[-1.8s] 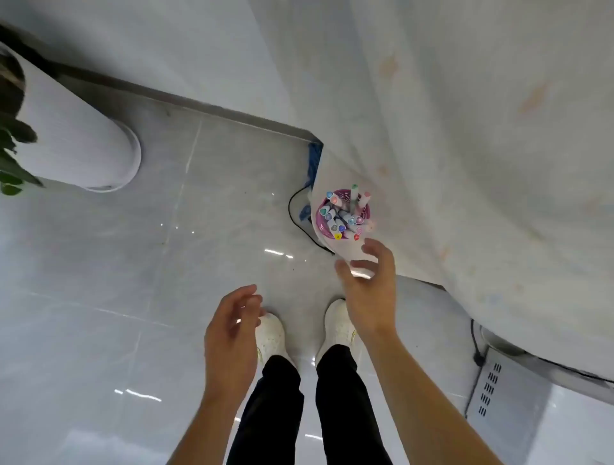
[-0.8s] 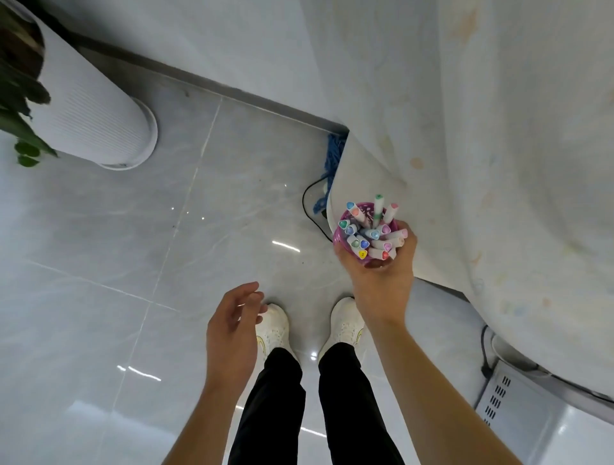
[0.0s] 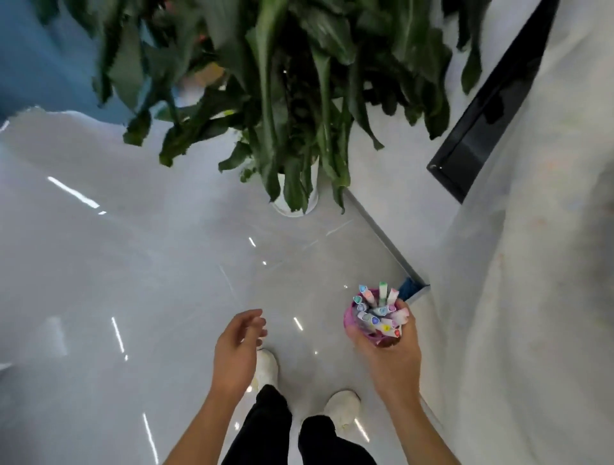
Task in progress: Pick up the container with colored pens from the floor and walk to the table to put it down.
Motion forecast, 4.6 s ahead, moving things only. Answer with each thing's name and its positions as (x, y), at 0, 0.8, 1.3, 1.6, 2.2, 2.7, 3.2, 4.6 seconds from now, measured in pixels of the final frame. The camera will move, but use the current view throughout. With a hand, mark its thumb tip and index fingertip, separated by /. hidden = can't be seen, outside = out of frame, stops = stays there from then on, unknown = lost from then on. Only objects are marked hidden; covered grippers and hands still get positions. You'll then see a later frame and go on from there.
purple openwork pen cup: (373, 319) (83, 274) outside outside outside outside outside outside
bunch of white colored markers: (381, 312) (86, 254) outside outside outside outside outside outside
left hand: (256, 323)/(263, 314) outside outside outside outside outside outside outside
right hand: (346, 324)/(384, 297) (79, 293)/(81, 244) outside outside outside outside outside outside

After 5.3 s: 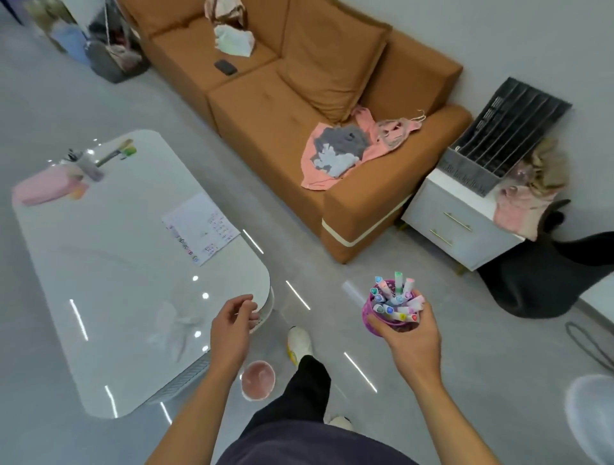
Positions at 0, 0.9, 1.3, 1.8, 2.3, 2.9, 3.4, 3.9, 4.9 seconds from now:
purple openwork pen cup: (390, 309) (318, 143) (294, 107) (238, 87) (174, 85) (135, 107) (151, 143) (192, 195) (217, 226)
bunch of white colored markers: (396, 299) (318, 137) (293, 102) (234, 83) (170, 81) (130, 106) (146, 143) (188, 195) (211, 227)
left hand: (249, 303)/(254, 296) (224, 195)/(227, 191) (218, 174)/(219, 169) (184, 166)/(183, 161) (147, 169)/(145, 165) (174, 168)/(169, 168) (203, 192)/(198, 192) (226, 231)/(221, 233) (238, 249)/(234, 248)
right hand: (368, 318)/(397, 290) (307, 156)/(317, 134) (289, 121)/(292, 102) (237, 105)/(232, 77) (179, 102)/(165, 77) (150, 114)/(125, 108) (168, 149)/(138, 144) (206, 197)/(181, 198) (226, 228)/(207, 230)

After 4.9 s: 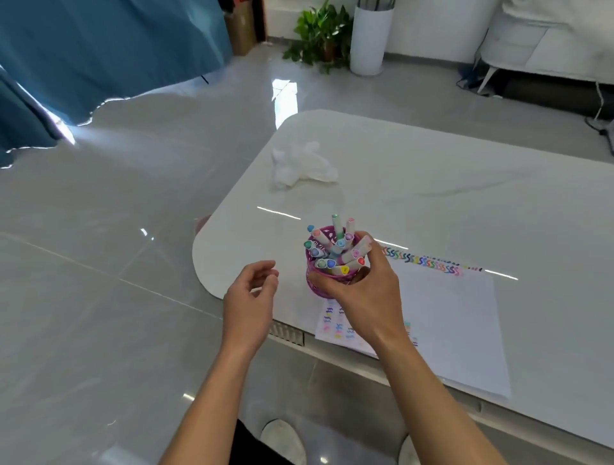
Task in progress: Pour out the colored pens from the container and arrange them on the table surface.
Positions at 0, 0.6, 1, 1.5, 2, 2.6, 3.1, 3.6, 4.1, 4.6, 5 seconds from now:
purple openwork pen cup: (333, 266) (301, 253) (298, 247) (288, 252) (288, 250) (280, 246) (282, 244) (280, 242) (278, 242) (275, 234) (275, 233)
bunch of white colored markers: (337, 248) (306, 238) (299, 236) (291, 233) (290, 231) (281, 226) (288, 225) (292, 223) (312, 215) (338, 247) (328, 256)
left hand: (272, 274)/(276, 263) (293, 271)/(282, 242) (315, 265)/(287, 231) (303, 266)/(280, 234) (311, 266)/(282, 229) (298, 260)/(269, 222) (300, 260)/(266, 218) (299, 262)/(261, 219) (292, 261)/(256, 216) (285, 255)/(256, 217) (292, 253)/(259, 221)
right hand: (310, 274)/(340, 238) (280, 261)/(312, 226) (272, 254)/(313, 203) (260, 232)/(295, 213) (273, 220)/(289, 213) (264, 212)/(269, 207) (280, 206)/(285, 204) (299, 191)/(302, 190) (339, 181)/(334, 185) (366, 225)/(360, 229) (359, 233)/(354, 238)

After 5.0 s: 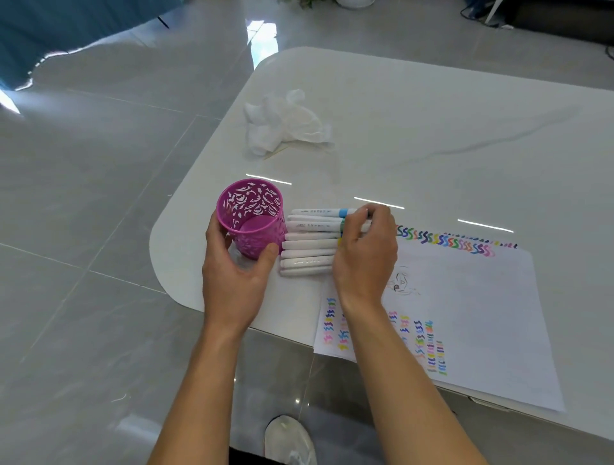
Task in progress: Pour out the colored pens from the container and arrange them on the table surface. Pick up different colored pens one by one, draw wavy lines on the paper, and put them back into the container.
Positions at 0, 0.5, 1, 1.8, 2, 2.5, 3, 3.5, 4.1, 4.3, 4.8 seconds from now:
bunch of white colored markers: (324, 241) (324, 252) (326, 247) (338, 241) stops
white marker with pale peach band: hidden hidden hidden hidden hidden hidden hidden (368, 283) (462, 294) (498, 290) (536, 285)
left hand: (277, 245)/(229, 204) (266, 238)/(195, 209) (290, 246)/(277, 219) (324, 272)/(329, 243) (350, 290)/(350, 271) (350, 286)/(351, 274) (357, 284)/(354, 277) (372, 285)/(384, 269) (470, 269)/(469, 229) (501, 266)/(500, 238) (519, 266)/(525, 267)
right hand: (364, 211)/(357, 218) (365, 220)/(359, 224) (368, 222)/(366, 215) (395, 265)/(395, 245) (415, 288)/(417, 265) (441, 297)/(441, 280) (449, 296)/(447, 277) (451, 297)/(450, 277) (477, 267)/(463, 270) (502, 263)/(489, 270) (522, 272)/(505, 279)

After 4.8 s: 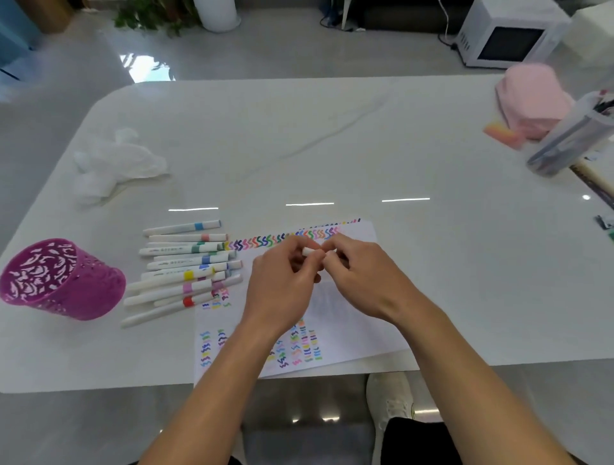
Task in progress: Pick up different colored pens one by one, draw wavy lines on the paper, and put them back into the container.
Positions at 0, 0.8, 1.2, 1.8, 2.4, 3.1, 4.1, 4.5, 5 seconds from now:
white marker with pale peach band: (338, 261) (331, 281) (347, 258) (372, 237) (383, 221) (375, 237) (378, 238) (365, 233) (344, 212)
left hand: (318, 249)/(323, 249) (301, 269)/(310, 288) (285, 245)/(293, 264) (305, 263)/(313, 253) (306, 257)/(310, 252) (306, 257)/(310, 251) (307, 257)/(309, 251) (311, 256)/(314, 245) (280, 239)/(289, 236)
right hand: (326, 252)/(320, 262) (307, 278)/(326, 288) (317, 248)/(351, 270) (374, 229)/(353, 225) (367, 204)/(358, 221) (352, 225)/(368, 234) (356, 233)/(371, 237) (343, 227)/(346, 224) (330, 216)/(320, 216)

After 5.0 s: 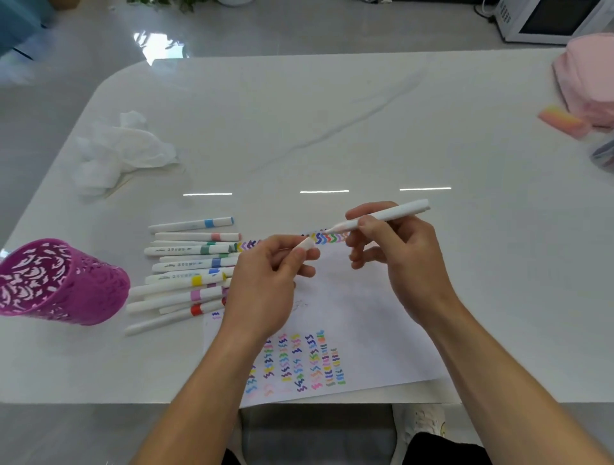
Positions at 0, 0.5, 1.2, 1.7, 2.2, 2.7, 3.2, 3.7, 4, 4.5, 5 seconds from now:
white marker with pale peach band: (379, 217) (354, 228) (350, 224) (351, 225) (344, 226) (216, 230) outside (32, 266) (39, 276) stops
left hand: (300, 245)/(310, 241) (306, 245)/(317, 238) (306, 237)/(318, 234) (304, 237)/(315, 230) (306, 236)/(317, 231) (215, 218)/(213, 210) (2, 242)/outside (29, 263)/(29, 236) (56, 269)/(41, 241) (164, 275)/(166, 256) (202, 294)/(203, 283)
right hand: (362, 221)/(349, 220) (343, 229)/(334, 232) (343, 227)/(344, 226) (352, 216)/(341, 228) (345, 218)/(331, 225) (312, 237)/(324, 212) (288, 277)/(290, 264) (286, 276)/(289, 262) (286, 275)/(289, 261) (290, 267)/(292, 254) (292, 267)/(294, 258)

